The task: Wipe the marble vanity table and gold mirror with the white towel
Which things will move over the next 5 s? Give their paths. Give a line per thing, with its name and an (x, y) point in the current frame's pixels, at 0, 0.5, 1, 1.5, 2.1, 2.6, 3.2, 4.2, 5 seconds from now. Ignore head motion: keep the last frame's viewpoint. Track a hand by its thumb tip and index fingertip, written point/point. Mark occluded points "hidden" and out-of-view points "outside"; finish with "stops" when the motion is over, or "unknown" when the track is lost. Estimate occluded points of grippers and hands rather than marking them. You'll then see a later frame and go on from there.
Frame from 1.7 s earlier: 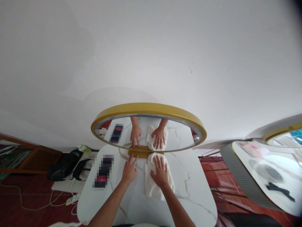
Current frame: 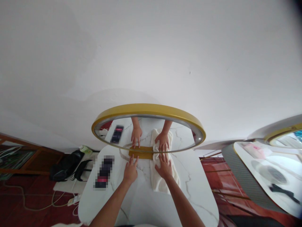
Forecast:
white towel: (165, 174) (164, 179) (165, 175) (156, 178) (152, 178) (159, 179) (142, 179) (145, 176) (135, 176)
right hand: (158, 166)/(159, 155) (159, 172)/(160, 160) (159, 166)/(160, 156) (149, 172)/(150, 159) (144, 173)/(143, 159) (153, 172)/(153, 159) (138, 170)/(139, 158) (157, 170)/(157, 159) (159, 172)/(157, 158)

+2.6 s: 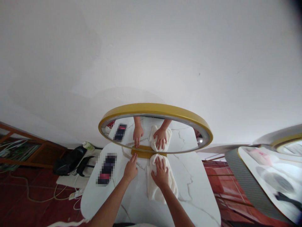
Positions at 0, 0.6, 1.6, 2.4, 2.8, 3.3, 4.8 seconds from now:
white towel: (161, 179) (144, 178) (147, 176) (138, 174) (142, 176) (136, 174) (133, 170)
left hand: (134, 168)/(137, 154) (135, 164)/(137, 153) (147, 170)/(152, 159) (143, 168)/(147, 156) (147, 170)/(151, 158) (139, 164)/(141, 154) (137, 160)/(139, 151)
right hand: (155, 172)/(156, 159) (140, 169)/(141, 157) (159, 170)/(159, 159) (161, 173)/(159, 159) stops

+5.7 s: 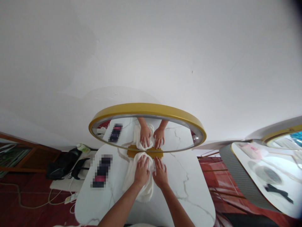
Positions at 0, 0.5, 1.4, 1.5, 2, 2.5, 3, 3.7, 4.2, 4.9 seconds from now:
white towel: (140, 177) (137, 176) (129, 173) (129, 173) (128, 175) (129, 173) (137, 177) (136, 177) (129, 176) (141, 178)
left hand: (145, 171)/(148, 158) (139, 168)/(142, 156) (131, 163)/(133, 152) (131, 164)/(133, 153) (132, 167)/(135, 155) (133, 164)/(136, 154) (143, 171)/(145, 158) (138, 170)/(142, 157) (132, 168)/(134, 156) (147, 173)/(151, 159)

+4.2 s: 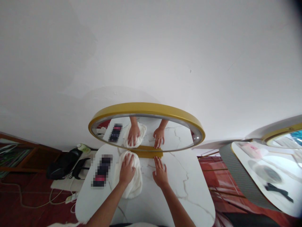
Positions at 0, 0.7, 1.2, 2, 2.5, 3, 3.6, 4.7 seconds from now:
white towel: (129, 175) (141, 177) (134, 175) (137, 176) (148, 178) (150, 177) (159, 176) (161, 176)
left hand: (131, 167)/(134, 156) (147, 172)/(150, 158) (135, 168)/(138, 155) (141, 170)/(144, 156) (152, 168)/(154, 157) (135, 167)/(138, 155) (133, 169)/(137, 156) (133, 170)/(137, 156)
right hand: (158, 173)/(156, 158) (157, 173)/(155, 158) (159, 173)/(156, 158) (158, 173)/(155, 158) (159, 170)/(157, 157) (142, 172)/(146, 158) (154, 169)/(158, 156) (156, 168)/(159, 156)

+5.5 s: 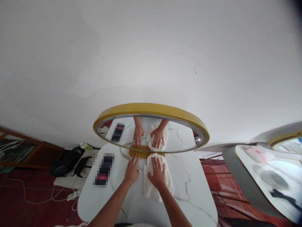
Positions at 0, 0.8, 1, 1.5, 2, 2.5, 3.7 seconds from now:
white towel: (159, 178) (162, 180) (162, 180) (151, 177) (163, 180) (165, 176) (161, 179)
right hand: (151, 172)/(153, 158) (157, 172)/(159, 160) (157, 173)/(158, 160) (142, 173)/(144, 158) (158, 172)/(160, 160) (161, 167)/(163, 155) (156, 171)/(158, 158)

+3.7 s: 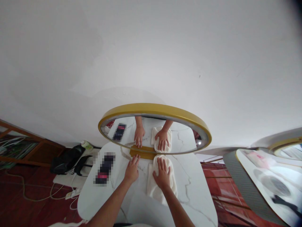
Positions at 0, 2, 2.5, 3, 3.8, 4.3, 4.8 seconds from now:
white towel: (161, 180) (153, 177) hidden hidden (173, 132) (189, 143) (170, 138)
right hand: (157, 172)/(159, 159) (148, 178)/(147, 167) unknown

